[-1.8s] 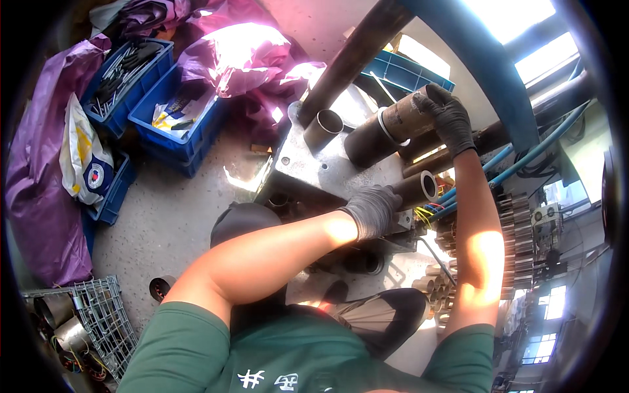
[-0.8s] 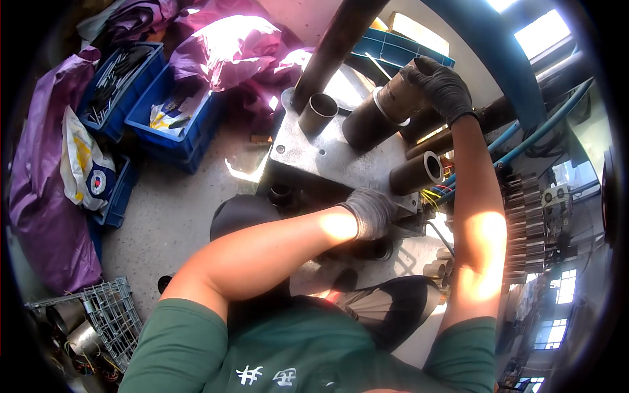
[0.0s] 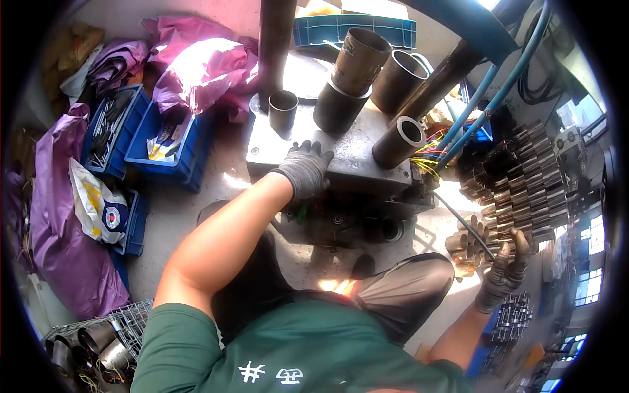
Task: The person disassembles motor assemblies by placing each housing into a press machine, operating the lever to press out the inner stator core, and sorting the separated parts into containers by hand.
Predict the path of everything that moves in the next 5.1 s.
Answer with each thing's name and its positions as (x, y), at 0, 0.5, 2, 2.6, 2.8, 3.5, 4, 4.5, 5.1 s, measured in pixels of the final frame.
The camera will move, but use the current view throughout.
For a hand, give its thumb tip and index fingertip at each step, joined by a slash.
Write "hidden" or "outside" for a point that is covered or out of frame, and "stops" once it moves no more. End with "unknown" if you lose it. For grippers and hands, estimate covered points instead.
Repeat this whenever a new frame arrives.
thick-walled steel pressing tube: (398, 142) (398, 142) (419, 26) (389, 18) (382, 31) (390, 34) stops
small thin-walled steel tube: (282, 111) (282, 111) (282, 111) (282, 111) (282, 111) (278, 106) outside outside outside
press lever with ball knob: (465, 226) (480, 214) (475, 197) (476, 198) (477, 198) (472, 217) (464, 219) (450, 236) (447, 235)
left hand: (324, 183)/(329, 152) (343, 212)/(353, 204) (402, 44)/(400, 9) (385, 20)/(380, 5) (379, 43)/(373, 24) (290, 113)/(256, 100) (385, 19)/(377, 14) (394, 18)/outside (398, 18)/outside
right hand: (506, 244)/(515, 230) (522, 227)/(531, 222) (523, 190)/(523, 192) (523, 192)/(531, 190) (524, 194)/(532, 192) (504, 224)/(521, 201) (475, 263)/(477, 247) (448, 291)/(452, 291) (445, 288)/(450, 294)

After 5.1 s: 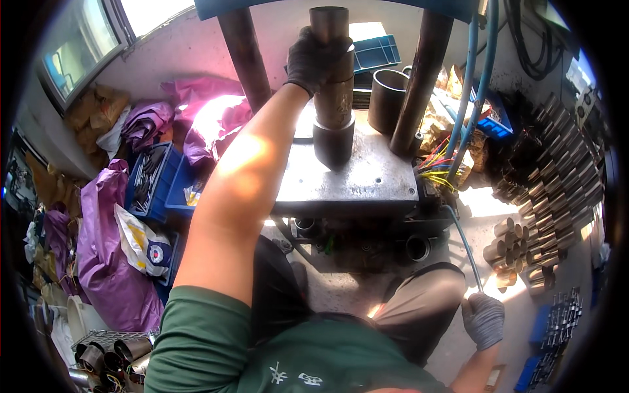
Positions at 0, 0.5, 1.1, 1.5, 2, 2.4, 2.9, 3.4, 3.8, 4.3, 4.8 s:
small thin-walled steel tube: (329, 28) (329, 27) (330, 33) (329, 39) (329, 47) (330, 53) (333, 60) (335, 60) (354, 58) (301, 177) hidden
press lever with ball knob: (466, 246) (467, 245) (467, 248) (468, 247) (467, 247) (468, 246) (468, 247) (489, 184) (492, 182) (490, 199) (486, 238)
left hand: (352, 44)/(322, 36) (351, 43)/(322, 36) (351, 44)/(319, 36) (351, 49)/(320, 40) (352, 58)/(326, 46) (351, 64)/(326, 52) (352, 74)/(326, 56) (350, 72)/(326, 57) (368, 76)/(349, 41) (309, 188)/(303, 153) (309, 145)/(288, 119)
right hand: (465, 302)/(472, 308) (462, 302)/(472, 310) (461, 303)/(472, 310) (462, 302)/(473, 310) (466, 300)/(474, 308) (465, 301)/(474, 309) (466, 301)/(474, 308) (515, 120)/(524, 104) (508, 116)/(516, 114) (527, 161)/(527, 144) (438, 259)/(437, 246)

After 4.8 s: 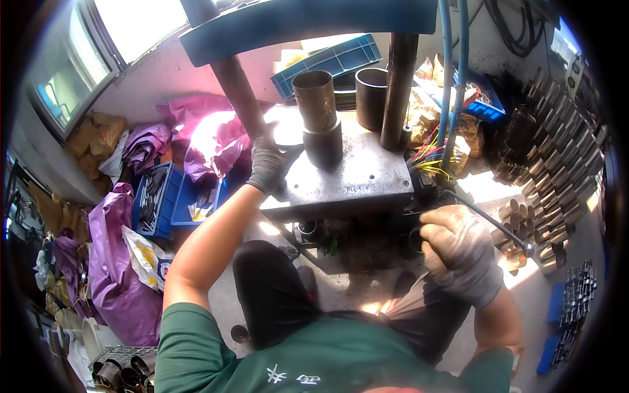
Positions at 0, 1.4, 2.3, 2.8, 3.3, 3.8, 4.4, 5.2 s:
dull steel motor housing with markings: (316, 100) (331, 159) (322, 175) (352, 195) (363, 203) (359, 184) (464, 254) (493, 279)
left hand: (300, 150)/(278, 128) (305, 145)/(336, 142) (359, 214)/(329, 163) (373, 234)/(351, 177) (373, 250)/(366, 187) (356, 207)/(340, 180) (359, 231)/(362, 209) (357, 258)/(363, 239)
right hand: (432, 245)/(430, 232) (369, 239)/(366, 228) (391, 192)/(380, 188) (400, 198)/(398, 186) (398, 208)/(397, 204) (408, 197)/(404, 197) (470, 266)/(468, 266) (473, 284)/(472, 285)

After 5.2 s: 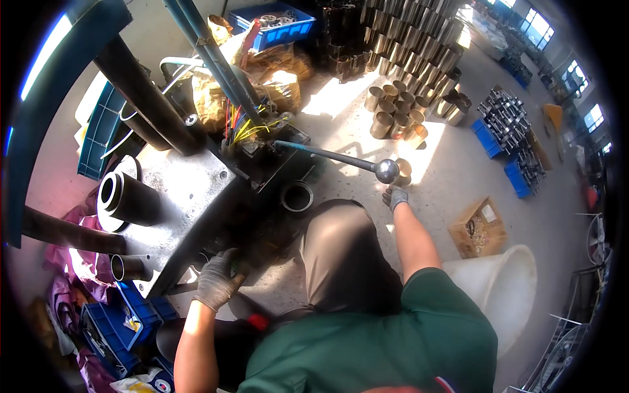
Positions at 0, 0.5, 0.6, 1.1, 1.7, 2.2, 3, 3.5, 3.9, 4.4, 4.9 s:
dull steel motor housing with markings: (401, 173) (402, 141) stops
thick-walled steel pressing tube: (111, 193) (111, 193) (111, 193) hidden hidden hidden (254, 147) (243, 137) (193, 168) (179, 167) (179, 167)
wide dark steel support sleeve: (133, 200) (133, 200) (133, 200) (137, 210) (173, 178) (193, 178) (173, 194) (155, 203) (142, 199) stops
stator core with coloured wires: hidden hidden hidden hidden (139, 213) (143, 224) (150, 255) (150, 255) (152, 253) (154, 250) (206, 243)
left hand: (245, 272)/(235, 250) (215, 253)/(207, 232) (176, 237)/(169, 222) (119, 230)/(122, 223) (136, 209)/(136, 206) (155, 223)/(142, 208) (204, 175)/(183, 159) (173, 194)/(159, 193) (121, 201)/(107, 201) (172, 263)/(163, 251) (207, 276)/(211, 254)
right hand: (388, 186)/(389, 187) (312, 202)/(307, 197) (296, 196)/(291, 188) (114, 209)/(100, 188) (167, 176)/(164, 143) (185, 161)/(194, 137) (251, 122)/(247, 128) (245, 121)/(252, 106) (197, 167)/(174, 149) (213, 172)/(207, 154) (205, 235)/(214, 225)

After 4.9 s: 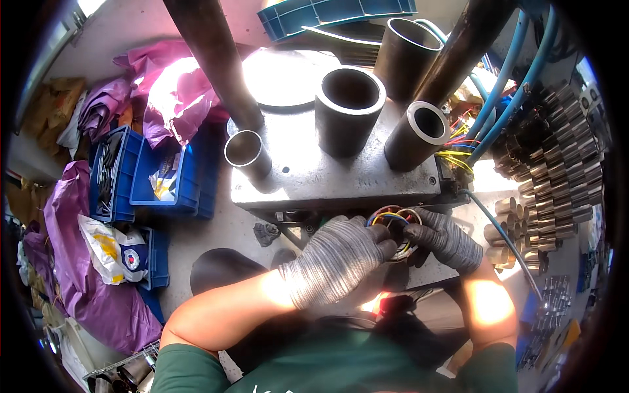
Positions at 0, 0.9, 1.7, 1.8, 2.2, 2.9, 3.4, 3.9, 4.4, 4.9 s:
stator core with coloured wires: (395, 232) (419, 205) (434, 262) (436, 252) (524, 324) hidden hidden hidden hidden hidden
shiny motor housing with wires: (218, 334) (218, 334) (218, 334) (218, 334) (218, 334) (218, 334) (218, 334) (222, 323) (225, 321) (178, 277)
left hand: (365, 260)/(387, 244) (394, 228)/(391, 190) (411, 270)/(440, 243) (404, 267)/(433, 242) (381, 237)/(388, 229) (375, 232)/(391, 221) (191, 222)/(184, 204) (227, 327)/(215, 326) (235, 322)/(224, 322) (165, 284)/(174, 274)
right hand: (407, 227)/(398, 215) (428, 229)/(429, 172) (424, 260)/(442, 219) (440, 251)/(441, 222) (526, 327)/(534, 319) outside (488, 361)/(490, 357) (502, 246)/(499, 241) (416, 256)/(411, 248) (408, 265)/(406, 254)

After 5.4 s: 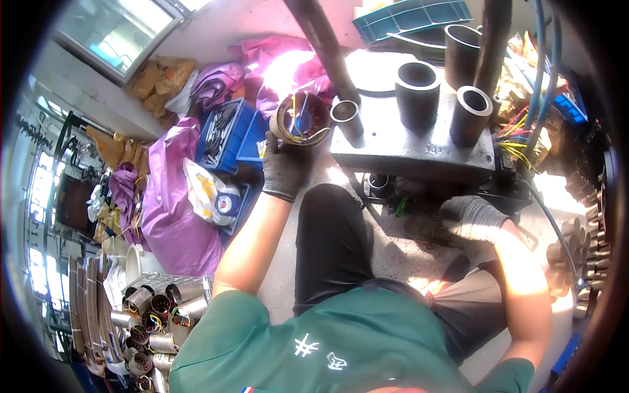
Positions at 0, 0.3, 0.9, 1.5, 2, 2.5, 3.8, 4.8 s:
thick-walled steel pressing tube: (471, 116) (471, 116) (471, 116) (471, 116) (471, 116) (471, 116) (470, 117) (451, 124)
shiny motor housing with wires: (300, 120) (401, 100) (425, 138) (416, 129) (390, 35) (415, 51) stops
left hand: (273, 130)/(299, 113) (358, 98)/(389, 89) (389, 128)/(418, 133) (377, 121)/(409, 119) (372, 27)/(360, 30) (402, 28)/(390, 35) (410, 120)/(408, 110) (467, 145)/(441, 113)
right hand: (445, 222)/(443, 209) (444, 170)/(446, 148) (454, 172)/(449, 155) (468, 155)/(473, 138) (458, 154)/(460, 143) (445, 160)/(445, 148) (456, 130)/(489, 112) (573, 253)/(581, 241)

